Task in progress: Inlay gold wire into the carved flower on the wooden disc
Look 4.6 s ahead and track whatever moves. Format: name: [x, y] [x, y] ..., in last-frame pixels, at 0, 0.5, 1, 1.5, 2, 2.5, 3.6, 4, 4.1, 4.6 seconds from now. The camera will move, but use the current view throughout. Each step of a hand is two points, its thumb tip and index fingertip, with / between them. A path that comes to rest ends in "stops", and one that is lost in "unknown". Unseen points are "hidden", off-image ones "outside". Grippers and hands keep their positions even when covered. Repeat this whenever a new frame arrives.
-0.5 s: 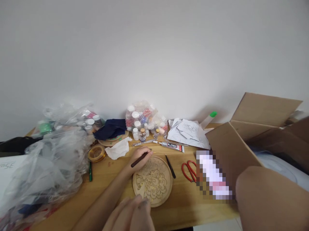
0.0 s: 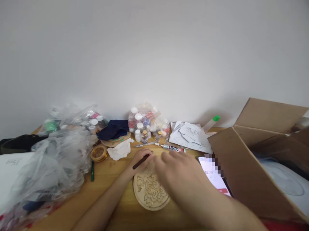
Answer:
right hand: [158, 171]/[156, 172] [168, 157]/[171, 161] [172, 159]/[166, 156] [168, 160]/[165, 159] [171, 164]/[166, 162] [168, 161]/[166, 160] [168, 161]/[166, 161] [168, 162]/[166, 162] stops

